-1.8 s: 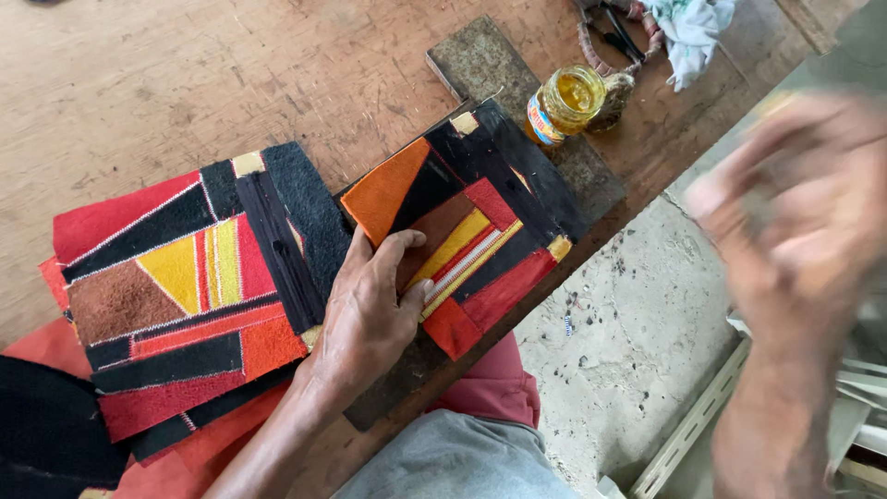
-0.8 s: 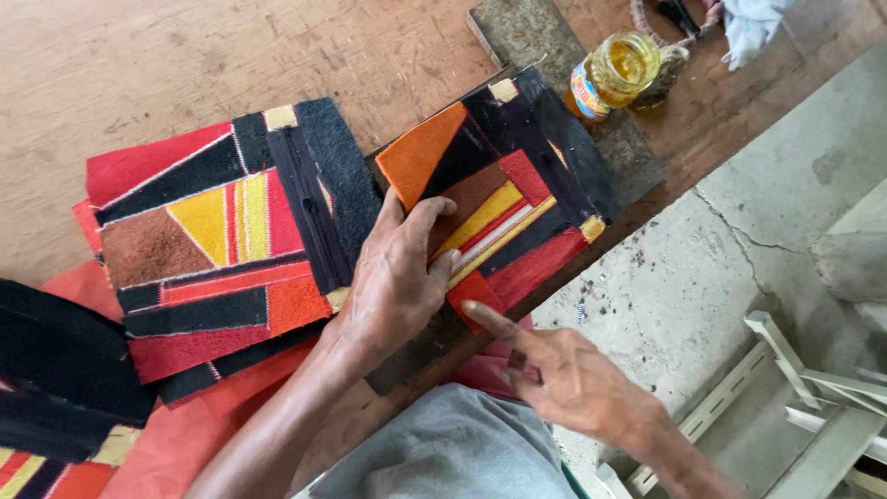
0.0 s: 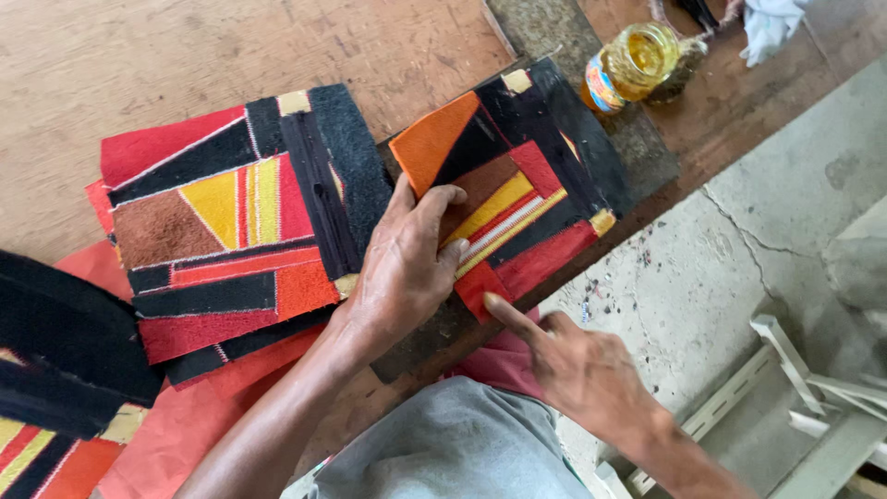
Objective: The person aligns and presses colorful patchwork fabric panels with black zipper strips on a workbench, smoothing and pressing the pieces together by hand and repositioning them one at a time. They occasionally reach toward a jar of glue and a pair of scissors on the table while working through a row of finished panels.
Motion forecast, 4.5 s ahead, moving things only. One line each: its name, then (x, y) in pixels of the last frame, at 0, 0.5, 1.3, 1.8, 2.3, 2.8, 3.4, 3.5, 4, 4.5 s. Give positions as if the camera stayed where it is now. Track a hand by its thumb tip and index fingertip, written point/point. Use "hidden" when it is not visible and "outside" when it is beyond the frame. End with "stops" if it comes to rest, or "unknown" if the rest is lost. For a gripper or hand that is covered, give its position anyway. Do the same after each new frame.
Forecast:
patchwork zipper panel with orange triangle: (510, 187) (521, 180) (517, 191) (510, 194) (495, 184) (521, 172) (509, 178) stops
left hand: (461, 246)/(457, 196) (462, 204)/(431, 126) (500, 200)/(488, 115) (462, 159)/(463, 143) (456, 228)/(449, 188) (475, 230)/(470, 176) (473, 248)/(458, 192) stops
right hand: (531, 345)/(488, 296) (548, 346)/(534, 275) (621, 281)/(597, 237) (715, 233)/(758, 146) (628, 134)/(630, 80) (722, 106)/(736, 70) (601, 319)/(602, 232) (570, 344)/(571, 260) (576, 324)/(596, 228) (546, 332)/(526, 289)

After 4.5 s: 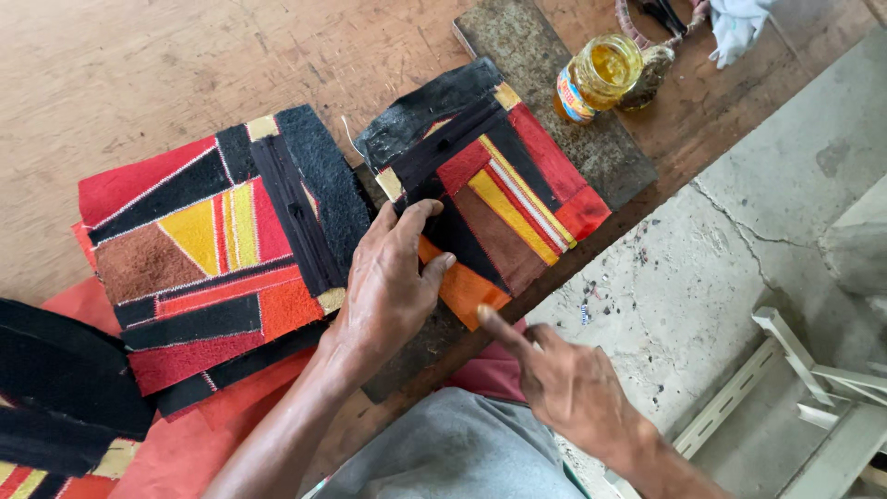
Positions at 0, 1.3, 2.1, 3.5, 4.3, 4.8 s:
left hand: (448, 259)/(433, 203) (453, 252)/(420, 183) (424, 177)/(401, 100) (451, 187)/(415, 76) stops
right hand: (530, 341)/(506, 300) (613, 249)/(606, 195) (657, 126)/(666, 85) (524, 346)/(469, 281) (567, 328)/(526, 273) (570, 298)/(520, 238)

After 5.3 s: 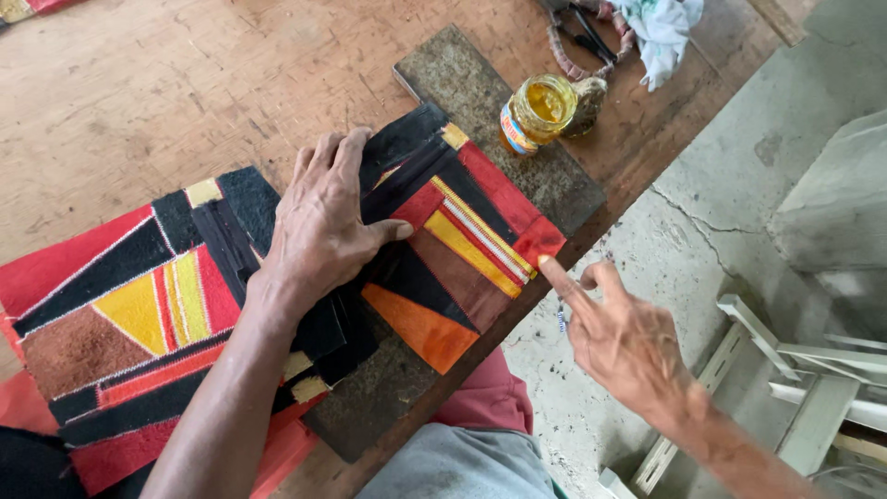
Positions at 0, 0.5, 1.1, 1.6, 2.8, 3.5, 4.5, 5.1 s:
left hand: (406, 234)/(365, 129) (407, 232)/(364, 133) (409, 231)/(364, 124) (359, 197)/(347, 150) (407, 311)/(362, 235) (415, 323)/(360, 258) stops
right hand: (581, 314)/(556, 255) (549, 166)/(558, 125) (486, 393)/(460, 290) (579, 260)/(579, 182) (665, 247)/(755, 161) (517, 379)/(512, 298) (501, 381)/(468, 313) (501, 397)/(451, 347)

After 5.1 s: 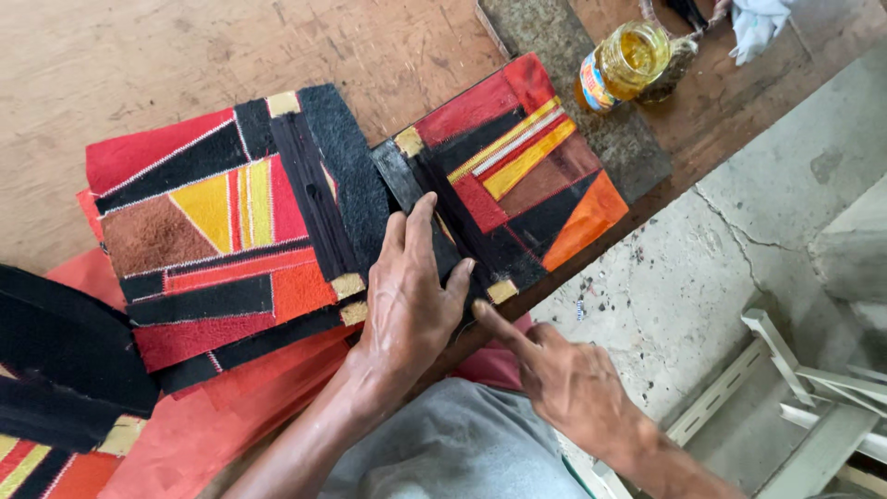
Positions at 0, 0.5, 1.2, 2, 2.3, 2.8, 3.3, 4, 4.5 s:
left hand: (465, 266)/(424, 192) (466, 266)/(425, 193) (465, 269)/(425, 193) (462, 271)/(422, 196) (463, 270)/(422, 194) (463, 268)/(423, 193) (461, 265)/(423, 192) (458, 268)/(415, 196) (455, 265)/(410, 166)
right hand: (531, 356)/(491, 298) (521, 355)/(474, 307) (605, 279)/(578, 220) (620, 117)/(638, 75) (656, 129)/(728, 68) (552, 328)/(560, 224) (527, 347)/(506, 281) (606, 281)/(580, 211) (500, 383)/(471, 317)

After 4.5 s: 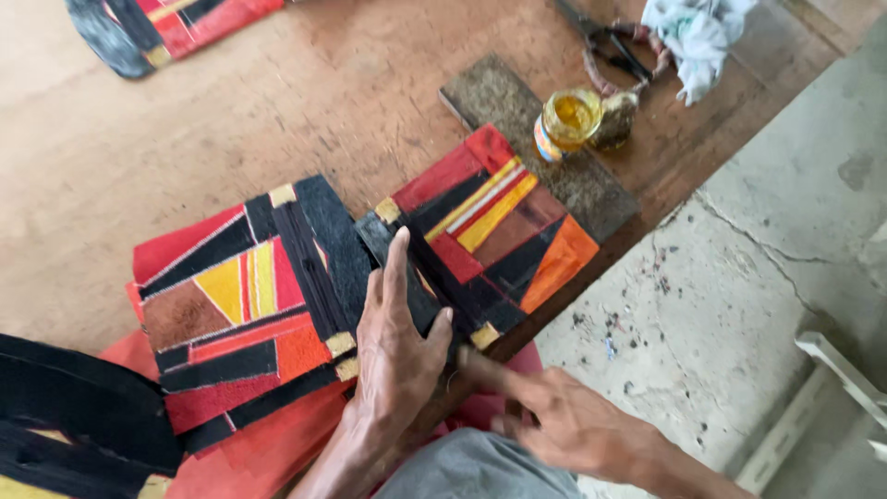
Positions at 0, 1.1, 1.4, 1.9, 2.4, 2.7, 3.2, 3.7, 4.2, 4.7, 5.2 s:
patchwork zipper panel with orange triangle: (474, 236) (33, 152) (89, 206) (49, 89) (54, 85) (54, 85) (54, 85) (54, 85) (54, 85) (54, 85) hidden
patchwork zipper panel with yellow triangle: (247, 294) (247, 294) (247, 294) (247, 294) (247, 294) (255, 299) (227, 250) (416, 252) (472, 233) (471, 228) (475, 219)
left hand: (446, 315)/(394, 232) outside (93, 237)/(56, 184) (96, 102)/(62, 62) (131, 107)/(103, 78) (273, 267)/(253, 214) (227, 274)/(216, 203) (378, 194)/(377, 174) (433, 180)/(436, 176) (456, 212)/(438, 174) (455, 208)/(437, 156)
right hand: (507, 429)/(473, 363) (297, 322)/(233, 218) (189, 287)/(111, 152) (199, 207)/(136, 70) (203, 221)/(130, 87) (217, 217)/(164, 89) (364, 240)/(354, 112) (549, 236)/(583, 131) (579, 178)/(567, 119) (604, 172)/(585, 104) (676, 284)/(721, 189)

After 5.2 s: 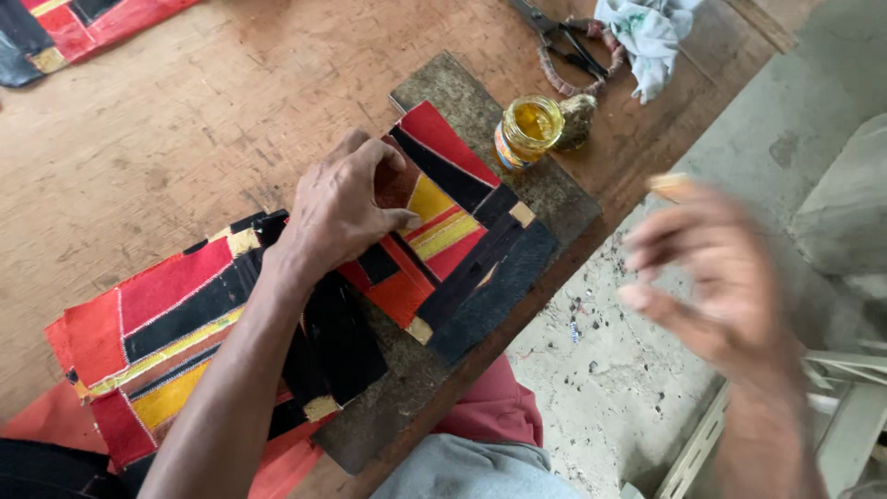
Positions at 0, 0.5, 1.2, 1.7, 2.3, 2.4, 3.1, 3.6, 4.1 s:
right hand: (640, 295)/(679, 201) (567, 332)/(552, 253) (542, 340)/(544, 253) (505, 395)/(468, 320) (521, 376)/(479, 336) (518, 373)/(480, 331) (559, 337)/(525, 280) (595, 281)/(537, 252) (548, 184)/(545, 137)

